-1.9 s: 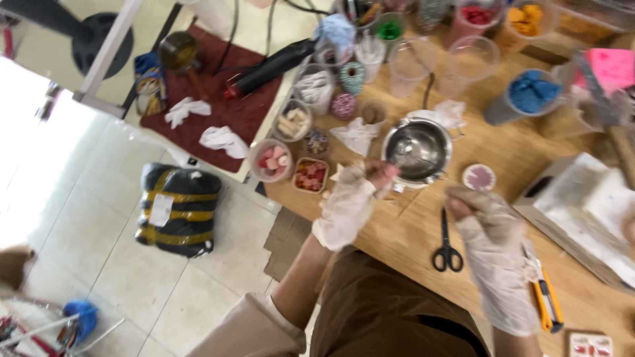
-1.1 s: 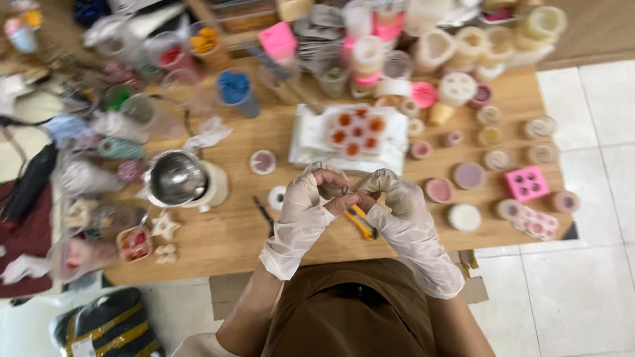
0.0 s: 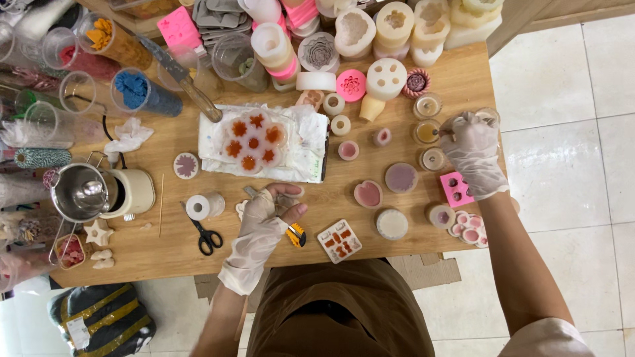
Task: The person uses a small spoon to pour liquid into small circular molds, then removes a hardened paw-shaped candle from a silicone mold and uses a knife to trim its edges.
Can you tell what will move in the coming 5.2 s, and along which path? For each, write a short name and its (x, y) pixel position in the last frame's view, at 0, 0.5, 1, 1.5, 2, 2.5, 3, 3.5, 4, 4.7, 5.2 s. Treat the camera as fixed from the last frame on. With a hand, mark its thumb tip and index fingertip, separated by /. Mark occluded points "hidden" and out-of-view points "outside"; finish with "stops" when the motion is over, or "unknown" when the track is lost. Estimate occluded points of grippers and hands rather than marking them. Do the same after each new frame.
small wick with metal tab: (442, 132) (436, 132) (437, 132) (436, 132) (437, 130) (436, 130) (435, 133) (436, 132) (444, 132) (323, 131) hidden
left hand: (305, 208)/(298, 192) (304, 209)/(297, 196) (303, 210)/(296, 196) (304, 206)/(298, 194) (303, 208)/(297, 194) (303, 209)/(296, 196) (303, 209)/(298, 196) (303, 208)/(297, 195) (303, 209)/(299, 197) (248, 226)/(242, 215) (157, 259)/(155, 249)
right hand: (448, 134)/(447, 131) (439, 137)/(440, 134) (442, 136)/(443, 133) (443, 135)/(443, 134) (443, 132)/(444, 131) (441, 133)/(442, 131) (441, 136)/(442, 133) (441, 137)/(442, 134) (452, 128)/(453, 128) (336, 133)/(335, 133) (250, 121)/(248, 122)

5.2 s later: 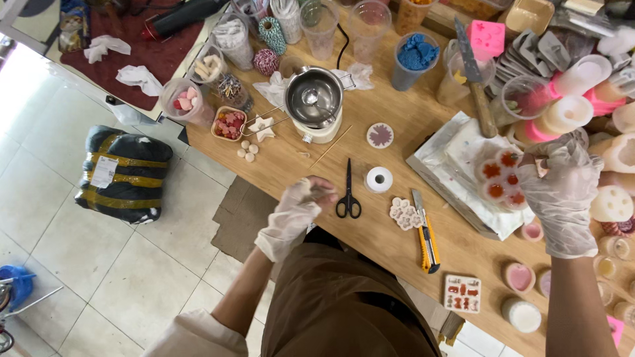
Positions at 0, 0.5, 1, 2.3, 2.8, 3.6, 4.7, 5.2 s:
round silicone mold with purple wax flower: (547, 284) (547, 284) (547, 284) (547, 284) (547, 284) (547, 284) (544, 281) (567, 310)
left hand: (333, 201)/(334, 190) (313, 193)/(310, 185) (317, 195)/(317, 186) (150, 176)/(154, 172) (166, 152)/(167, 138) (369, 202)/(381, 190) (545, 273)/(552, 279) (528, 284)/(529, 278)
right hand: (530, 164)/(533, 164) (524, 173)/(526, 168) (513, 174)/(514, 175) (207, 97)/(204, 90) (225, 102)/(221, 91) (443, 261)/(446, 249) (552, 275)/(555, 270) (568, 340)/(598, 284)

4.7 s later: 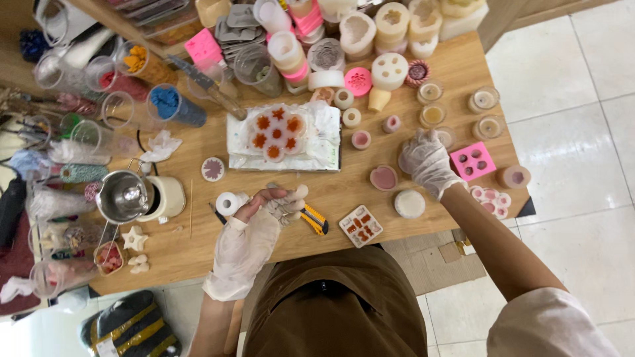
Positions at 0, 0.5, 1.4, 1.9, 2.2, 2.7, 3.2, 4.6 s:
round silicone mold with purple wax flower: (409, 161) (311, 206) (133, 244) (121, 231) (120, 240) (133, 238) (136, 237) (127, 239)
left hand: (254, 199)/(281, 193) (283, 207)/(300, 196) (137, 225)/(161, 228) (134, 210)/(158, 212) (127, 217)/(156, 217) (132, 217)/(160, 221) (134, 215)/(166, 217) (135, 216)/(162, 212)
right hand: (407, 152)/(409, 146) (342, 223)/(311, 170) (161, 233)/(166, 210) (141, 229)/(151, 209) (147, 235)/(157, 206) (166, 227)/(162, 206) (160, 221)/(165, 207) (146, 229)/(149, 210)

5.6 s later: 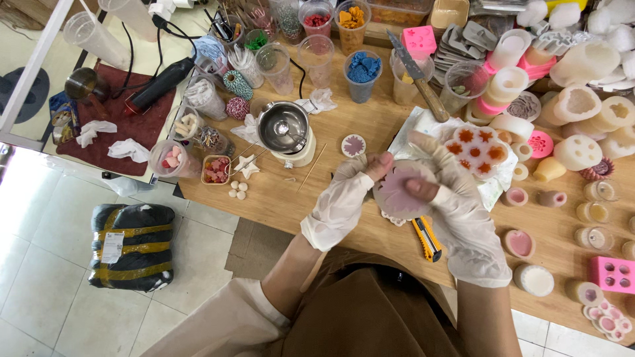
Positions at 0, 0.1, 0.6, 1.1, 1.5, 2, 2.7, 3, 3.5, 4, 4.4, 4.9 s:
round silicone mold with purple wax flower: (405, 189) (407, 183) (422, 183) (406, 188) (410, 186) (401, 183) (394, 183) (388, 180) (389, 178) (403, 157) (400, 164) (399, 160)
left hand: (380, 162)/(394, 171) (378, 158)/(389, 162) (367, 154)/(376, 172) (386, 159)/(392, 172) (389, 160)/(397, 169) (378, 157)/(390, 168) (368, 151)/(380, 156) (365, 150)/(375, 157) (365, 151)/(374, 152) (370, 146)/(385, 139) (375, 152)/(405, 143) (365, 164)/(401, 137)
right hand: (411, 188)/(410, 143) (419, 175)/(418, 137) (436, 166)/(425, 160) (437, 168)/(414, 175) (446, 163)/(438, 147) (434, 180)/(425, 182) (423, 188)/(413, 172) (418, 187)/(406, 171) (415, 183)/(412, 162) (406, 181)/(416, 159) (393, 193)/(397, 166) (391, 193)/(396, 161)

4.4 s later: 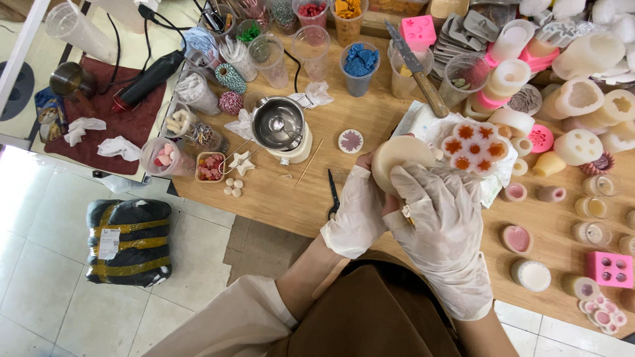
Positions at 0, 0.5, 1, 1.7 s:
round silicone mold with purple wax flower: (403, 165) (402, 161) (396, 148) (396, 145)
left hand: (376, 151)/(408, 142) (367, 165)/(404, 137) (375, 141)/(398, 128) (373, 143)/(394, 131)
right hand: (395, 195)/(401, 169) (393, 194)/(400, 162) (393, 172)/(398, 143) (389, 158)/(406, 136)

